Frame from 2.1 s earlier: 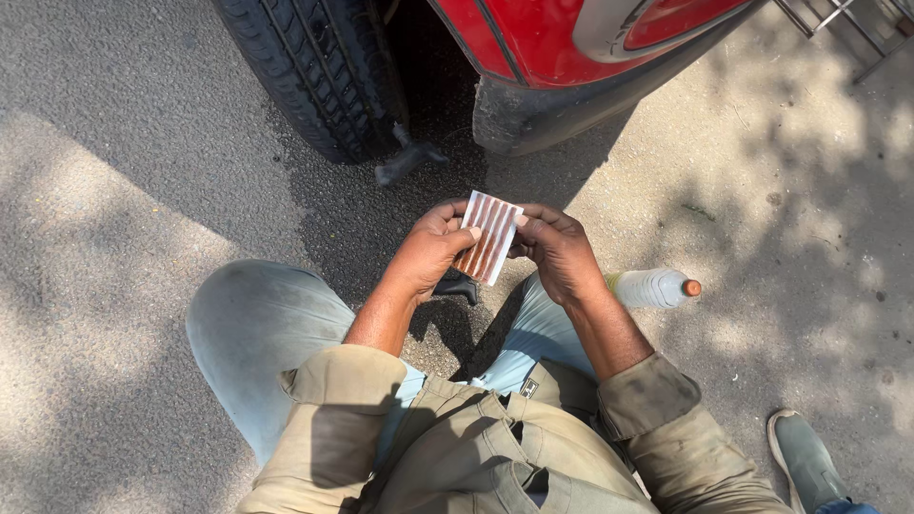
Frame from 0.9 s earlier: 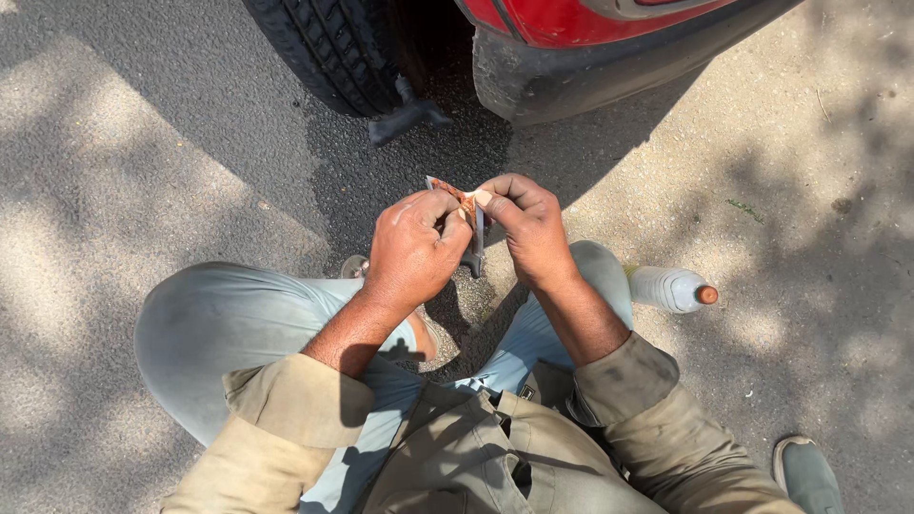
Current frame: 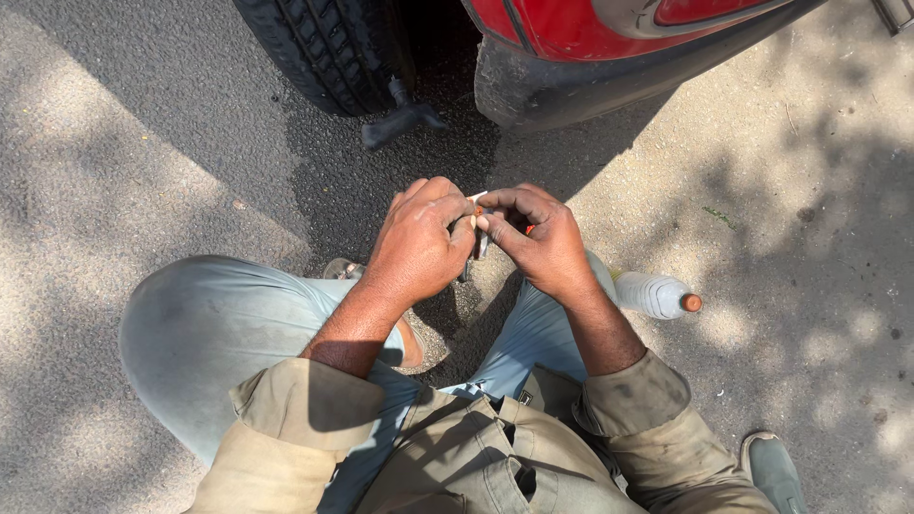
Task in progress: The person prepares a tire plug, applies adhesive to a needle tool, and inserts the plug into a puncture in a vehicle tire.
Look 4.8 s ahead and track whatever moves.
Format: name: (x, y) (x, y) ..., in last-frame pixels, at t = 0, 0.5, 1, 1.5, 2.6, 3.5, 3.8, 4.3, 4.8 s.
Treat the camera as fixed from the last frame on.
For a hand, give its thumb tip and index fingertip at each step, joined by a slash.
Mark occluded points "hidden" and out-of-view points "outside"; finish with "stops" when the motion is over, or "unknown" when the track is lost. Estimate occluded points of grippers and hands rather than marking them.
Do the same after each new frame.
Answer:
white sheet of tire plug strips: (480, 226) (479, 244) (488, 270) (521, 261) stops
reddish-brown tire plug: hidden (501, 226) (568, 222) (578, 244) (552, 226) (549, 224) (547, 230) (542, 216) (542, 221)
black-handled needle tool: (466, 271) (466, 271) (466, 271) hidden (500, 273) (512, 275) (514, 278) (500, 261) (504, 265)
left hand: (470, 222)/(470, 217) (458, 212)/(466, 219) (505, 233)/(495, 229) (465, 228)/(456, 222) (527, 288)/(513, 280) (547, 284)/(529, 276) (546, 289)/(526, 280) (531, 263)/(508, 256) (532, 270)/(510, 263)
right hand: (480, 223)/(481, 201) (518, 228)/(522, 229) (596, 220)/(599, 216) (580, 227)/(578, 217) (568, 225)/(564, 216) (558, 230)/(556, 228) (562, 232)/(558, 228) (574, 213)/(567, 167) (552, 220)/(543, 218)

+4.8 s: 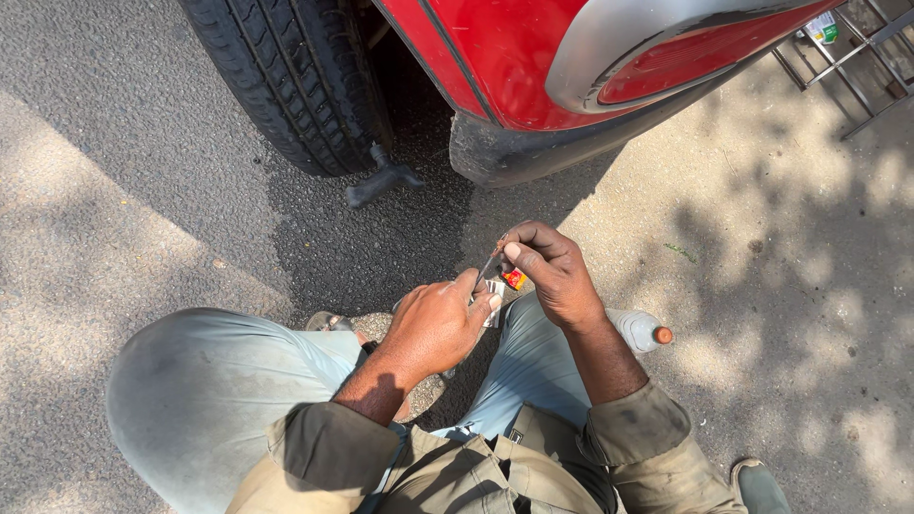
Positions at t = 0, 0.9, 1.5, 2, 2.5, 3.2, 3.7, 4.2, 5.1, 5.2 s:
reddish-brown tire plug: (503, 251) (495, 231) (462, 187) (451, 193) (447, 208) (450, 203) (446, 206) (449, 212) (415, 190) (431, 196)
black-handled needle tool: (471, 296) (452, 288) (509, 267) (505, 266) (496, 268) (512, 257) (515, 249) (525, 238) (420, 264) (428, 269)
left hand: (496, 298)/(476, 293) (480, 278)/(461, 289) (478, 253)/(468, 234) (435, 234)/(441, 234) (419, 241)/(421, 247) (431, 237)/(439, 250) (432, 251)/(438, 264) (435, 258)/(441, 272) (447, 254)/(449, 263) (456, 262)/(454, 269)
right hand: (512, 250)/(504, 248) (544, 252)/(543, 187) (507, 285)/(507, 254) (507, 288)/(502, 259) (498, 289)/(501, 256) (506, 274)/(519, 247) (511, 264)/(528, 241) (518, 253)/(537, 232) (494, 222)/(484, 207) (492, 203)/(476, 201)

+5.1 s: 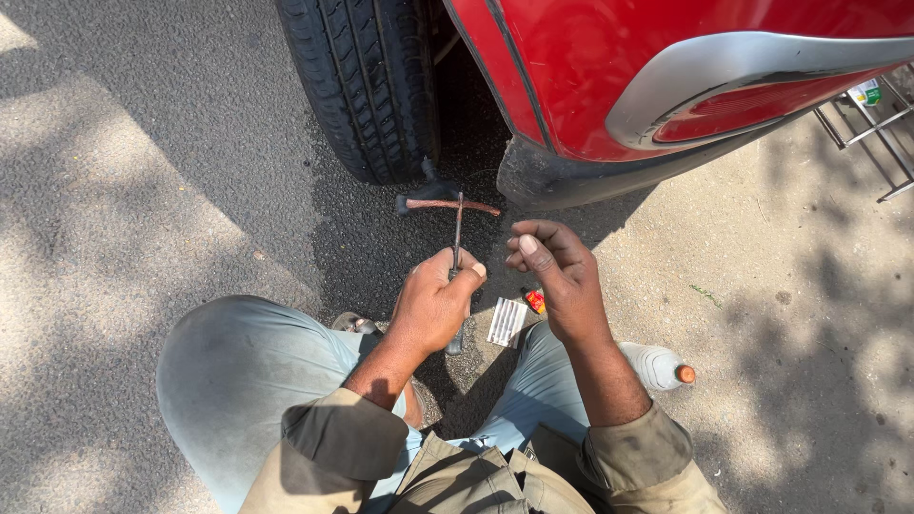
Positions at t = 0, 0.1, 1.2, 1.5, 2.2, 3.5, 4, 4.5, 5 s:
reddish-brown tire plug: (456, 204) (470, 211) (452, 220) (437, 233) (435, 223) (437, 225) (417, 229) (397, 217) (392, 205)
black-handled needle tool: (454, 274) (461, 280) (457, 287) (445, 295) (440, 293) (442, 282) (416, 283) (392, 264) (389, 255)
red and yellow glue tube: (537, 301) (537, 301) (531, 298) (525, 296) (500, 289) (498, 277) (499, 231) (446, 194) (415, 184)
left hand: (478, 269)/(477, 278) (486, 278)/(482, 284) (478, 275)/(475, 275) (466, 290)/(468, 278) (479, 282)/(477, 270) (462, 253)/(468, 290) (440, 261)/(434, 300) (416, 245)/(408, 282) (412, 235)/(407, 274)
right hand: (528, 244)/(519, 229) (528, 226)/(512, 221) (529, 287)/(532, 281) (524, 291)/(536, 283) (500, 283)/(485, 281) (497, 281)/(483, 279) (504, 243)/(493, 243) (443, 191)/(441, 188) (413, 183)/(413, 186)

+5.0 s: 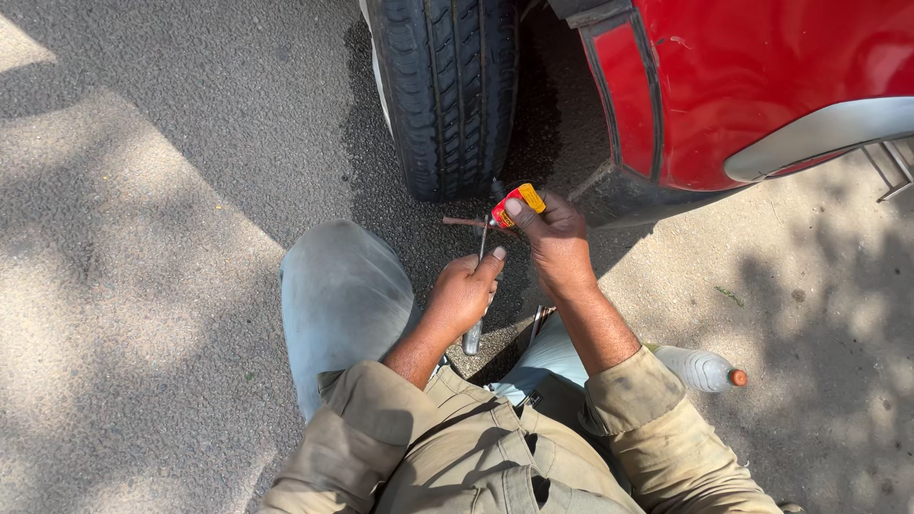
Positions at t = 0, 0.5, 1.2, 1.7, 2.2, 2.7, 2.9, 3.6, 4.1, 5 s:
reddish-brown tire plug: (478, 223) (477, 226) (484, 228) (503, 246) (510, 254) (508, 246) (506, 259) (468, 236) (471, 233) (475, 229)
black-handled needle tool: (477, 271) (477, 271) (476, 272) (472, 252) (476, 250) (474, 248) (476, 260) stops
red and yellow glue tube: (517, 206) (504, 210) (512, 204) (519, 215) (526, 219) (540, 217) (549, 216) (525, 214) (530, 212) (536, 216)
left hand: (501, 252)/(493, 289) (499, 255)/(487, 284) (498, 255)/(486, 282) (473, 257)/(457, 252) (474, 251)/(461, 241) (477, 246)/(461, 240) (484, 254)/(466, 251) (494, 252)/(495, 255) (495, 251)/(493, 266) (498, 251)/(491, 268)
right hand: (512, 204)/(508, 207) (494, 211)/(503, 205) (502, 205)/(509, 203) (508, 219)/(522, 213) (513, 224)/(530, 220) (530, 221)/(542, 215) (542, 218)/(540, 213) (517, 215)/(520, 212) (519, 213)/(523, 211) (526, 217)/(532, 214)

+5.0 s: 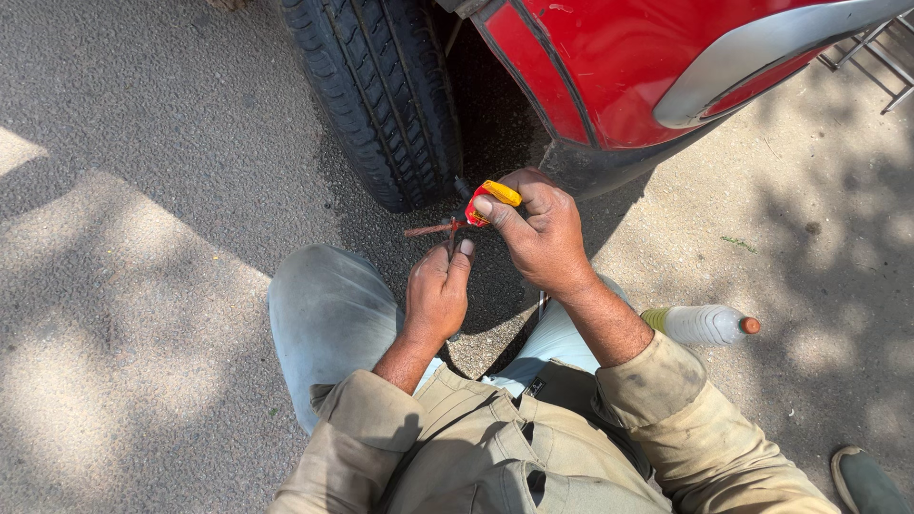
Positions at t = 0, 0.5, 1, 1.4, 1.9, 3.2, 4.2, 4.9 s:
reddish-brown tire plug: (443, 227) (452, 225) (454, 225) hidden hidden (442, 216) (386, 215) (391, 212)
black-handled needle tool: (450, 251) (460, 265) (460, 268) (467, 264) (466, 263) (449, 260) (408, 260) (409, 255)
red and yellow glue tube: (490, 201) (476, 204) (478, 202) (454, 201) (457, 207) (480, 205) (479, 173) (480, 165)
left hand: (468, 243)/(468, 262) (478, 254)/(464, 276) (478, 254)/(465, 278) (479, 257)/(473, 268) (481, 257)/(471, 270) (467, 243)/(473, 270) (416, 231)/(423, 250) (419, 229)/(428, 250)
right hand: (478, 204)/(487, 201) (463, 207)/(478, 201) (466, 206)/(484, 201) (444, 205)/(457, 198) (446, 212)/(458, 204) (471, 206)/(482, 203) (470, 175)/(475, 166) (474, 167)/(483, 164)

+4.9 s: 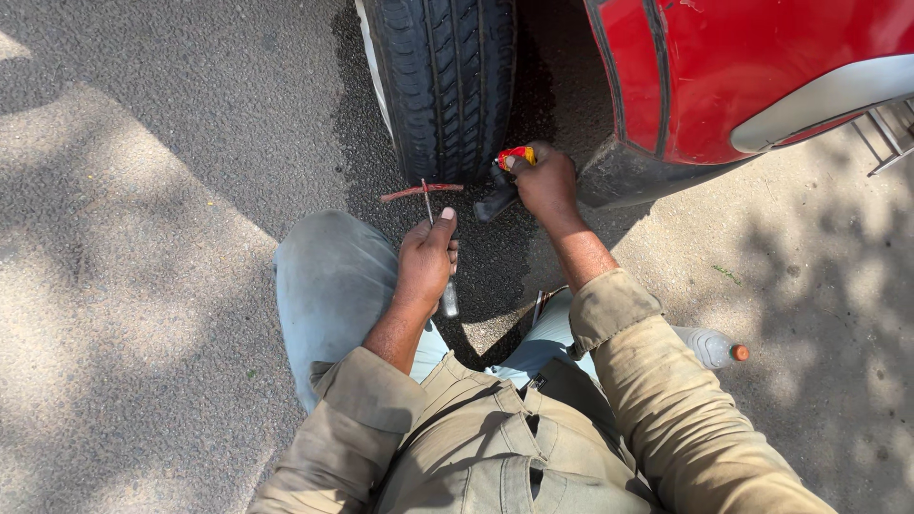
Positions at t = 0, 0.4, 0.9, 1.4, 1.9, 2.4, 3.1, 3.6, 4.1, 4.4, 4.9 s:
red and yellow glue tube: (516, 157) (515, 156) (519, 156) (515, 153) (513, 155) (510, 152) (516, 152) (514, 153) (504, 162) (542, 153) (494, 226)
right hand: (510, 158)/(518, 157) (510, 157)/(517, 157) (514, 157)/(520, 158) (511, 155)/(517, 156) (509, 157)/(515, 157) (507, 156)/(515, 148) (509, 153)/(515, 152) (507, 156)/(513, 151) (505, 161)/(505, 158) (531, 155)/(534, 149) (494, 225)/(483, 224)

